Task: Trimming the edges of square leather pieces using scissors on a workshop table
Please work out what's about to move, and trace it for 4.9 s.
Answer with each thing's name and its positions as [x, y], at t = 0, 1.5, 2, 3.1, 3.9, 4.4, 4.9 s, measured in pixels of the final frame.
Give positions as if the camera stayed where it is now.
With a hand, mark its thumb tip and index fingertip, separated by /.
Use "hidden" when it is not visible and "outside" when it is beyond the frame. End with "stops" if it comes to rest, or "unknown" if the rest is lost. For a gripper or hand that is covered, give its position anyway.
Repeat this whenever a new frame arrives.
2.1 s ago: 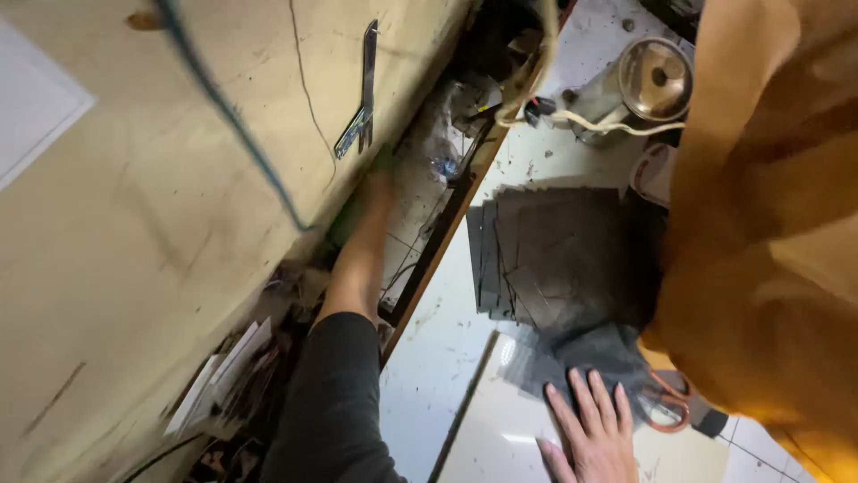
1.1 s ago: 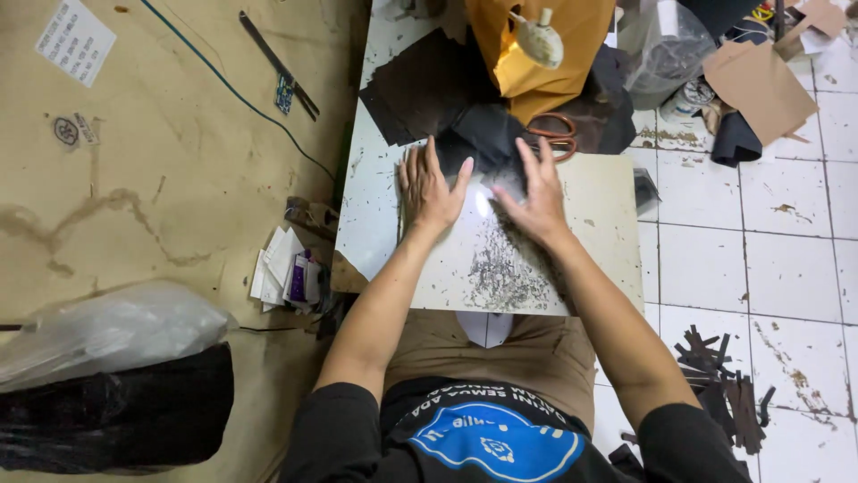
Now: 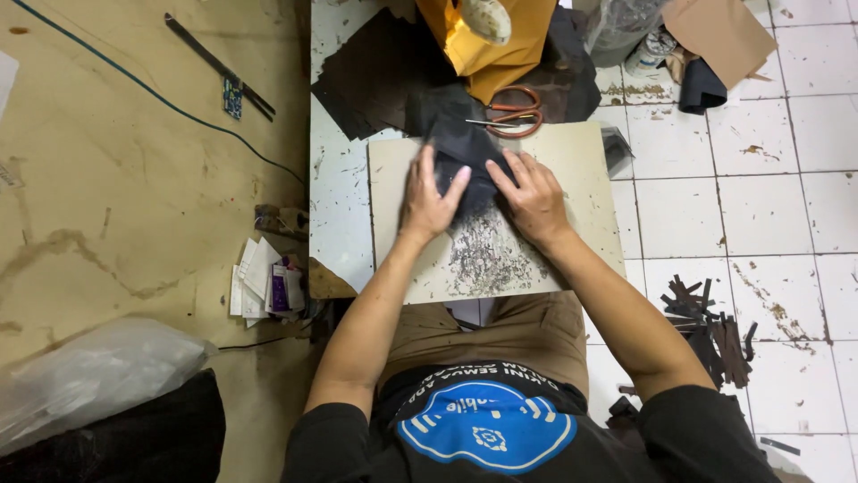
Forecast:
pile of sheer black fabric pieces: [463, 154] [477, 147] [487, 123] [498, 123] [487, 127] [483, 120] [482, 128]
stack of square leather pieces: [373, 78] [373, 78] [371, 73] [366, 72] [329, 144] [352, 153] [375, 219]
left hand: [467, 176]/[434, 146] [365, 125]/[348, 122] [349, 87]/[330, 97] [378, 91]/[361, 92] [326, 164]/[306, 146] [325, 193]/[330, 164] [360, 250]/[376, 232]
right hand: [504, 183]/[491, 166] [516, 207]/[506, 142] [409, 161]/[394, 119] [434, 120]/[423, 90] [448, 129]/[427, 101] [442, 164]/[432, 120] [471, 197]/[486, 155]

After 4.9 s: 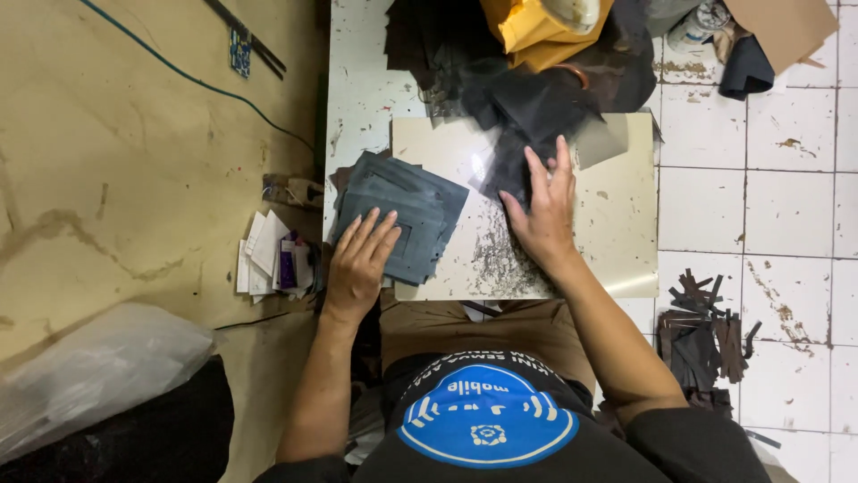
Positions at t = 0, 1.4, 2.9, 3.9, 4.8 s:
pile of sheer black fabric pieces: [527, 121] [498, 111] [493, 118] stops
stack of square leather pieces: [399, 215] [398, 234] stops
left hand: [380, 245]/[399, 228] [456, 161]/[468, 126] [494, 238]/[515, 200] [512, 200]/[522, 180] [510, 224]/[511, 236]
right hand: [503, 194]/[527, 151] [563, 167]/[586, 125] [503, 258]/[495, 237] [520, 222]/[521, 198] [481, 305]/[469, 296]

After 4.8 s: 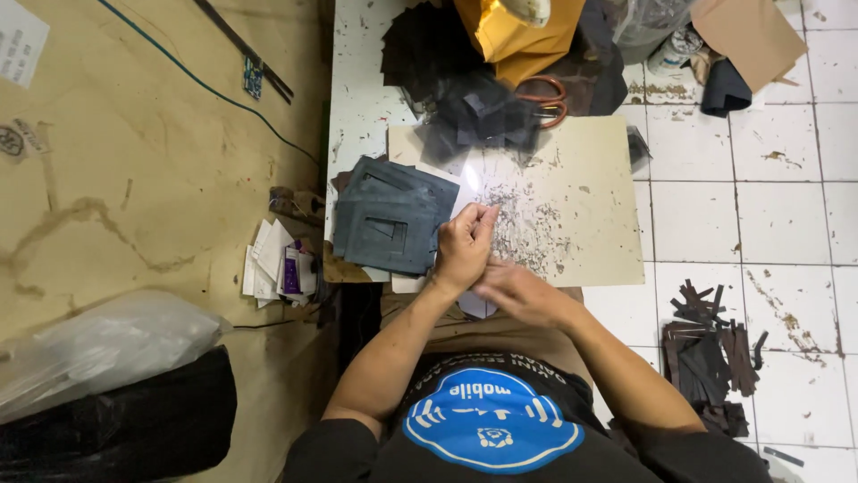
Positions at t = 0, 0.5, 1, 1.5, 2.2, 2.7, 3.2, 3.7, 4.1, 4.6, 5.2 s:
leather piece with window cutout: hidden hidden [391, 217] [411, 219] [473, 230] [488, 217] [483, 218] [484, 216] [470, 239] [493, 207] hidden
leather piece with window cutout: hidden hidden hidden hidden [391, 209] [391, 209] [395, 212] [382, 184] [432, 180] [458, 198] [392, 209]
left hand: [498, 213]/[499, 226] [487, 203]/[493, 198] [453, 190]/[454, 187] [404, 186]/[408, 180] [481, 221]/[476, 221] [409, 217]/[407, 192] [401, 225]/[395, 205] [383, 169]/[376, 169] [400, 180]/[404, 183] [438, 207]/[395, 153] [390, 199]/[391, 182]
right hand: [473, 292]/[463, 288] [502, 227]/[500, 200] [455, 252]/[447, 227] [426, 231]/[434, 220] [492, 214]/[486, 200] [498, 209]/[501, 210] [492, 209]/[498, 208] [502, 207]/[503, 202] [494, 214]/[470, 208] [491, 221]/[495, 217] [440, 219]/[441, 194]

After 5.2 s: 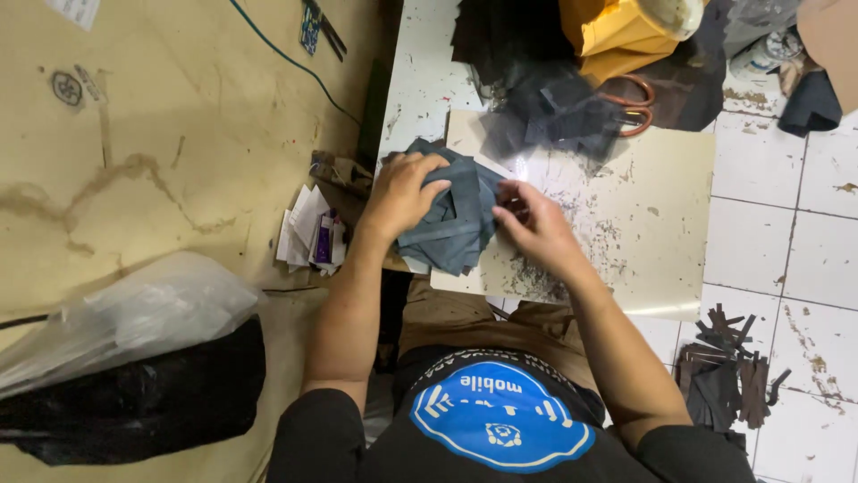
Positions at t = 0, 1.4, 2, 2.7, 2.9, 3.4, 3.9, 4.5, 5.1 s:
left hand: [444, 187]/[447, 168] [583, 227]/[582, 229] [695, 123]/[696, 123] [821, 61]/[823, 62] outside outside outside outside outside
right hand: [495, 217]/[500, 189] [607, 229]/[610, 215] [721, 138]/[714, 123] outside outside outside outside outside outside

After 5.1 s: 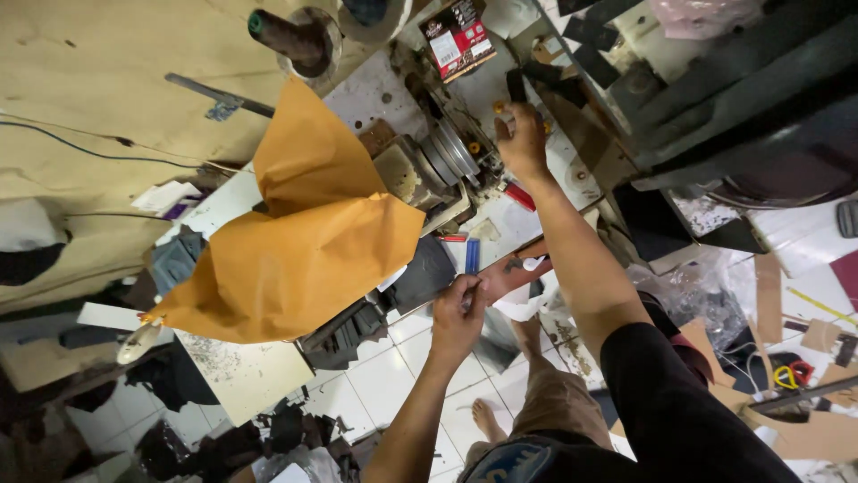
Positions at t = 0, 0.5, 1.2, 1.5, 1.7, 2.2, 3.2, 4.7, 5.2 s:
small whitish bobbin: hidden hidden hidden hidden hidden hidden [513, 124] [390, 352] [494, 287]
left hand: [485, 284]/[485, 292] [482, 280]/[482, 285] [482, 275]/[482, 277] [482, 274]/[483, 277] [483, 275]/[484, 278] [481, 281]/[483, 283] [478, 304]/[477, 303] [392, 354]/[397, 351] [491, 292]/[495, 292]
right hand: [494, 120]/[499, 109] [513, 45]/outside [526, 5]/outside outside/[504, 9] outside/[503, 18] [510, 34]/[520, 28] [504, 120]/[505, 123] [393, 356]/[384, 344] [498, 299]/[496, 293]

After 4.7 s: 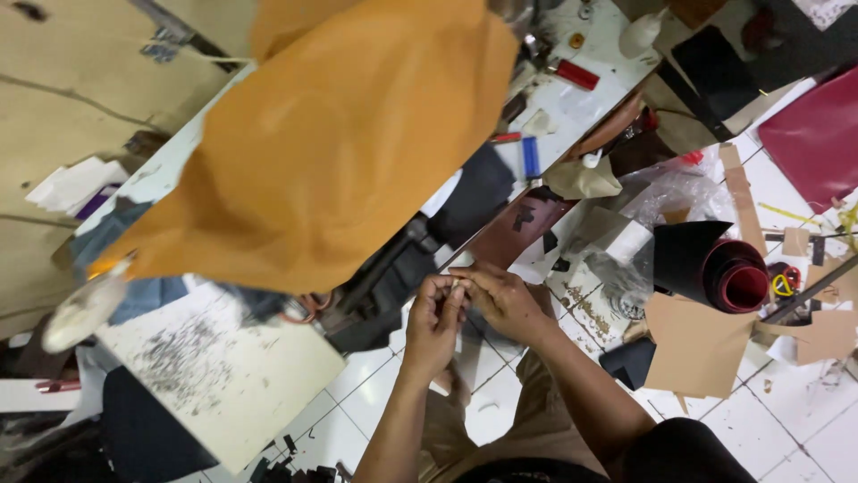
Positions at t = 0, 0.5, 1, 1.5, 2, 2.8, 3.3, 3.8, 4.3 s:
small whitish bobbin: [457, 283] [563, 183] [583, 120] [593, 131] [477, 250] [213, 431] outside [148, 466] [104, 435]
left hand: [458, 288]/[462, 285] [559, 190]/[562, 192] [587, 120]/[591, 123] [598, 134]/[601, 135] [490, 264]/[499, 255] [199, 458]/[209, 450] outside/[146, 481] [154, 465]/[166, 460] [139, 423]/[147, 416]
right hand: [467, 282]/[450, 271] [573, 193]/[568, 187] [588, 131]/[576, 118] [599, 139]/[593, 135] [499, 262]/[477, 250] [235, 424]/[227, 424] outside [149, 481]/[137, 473] [51, 470]/[68, 480]

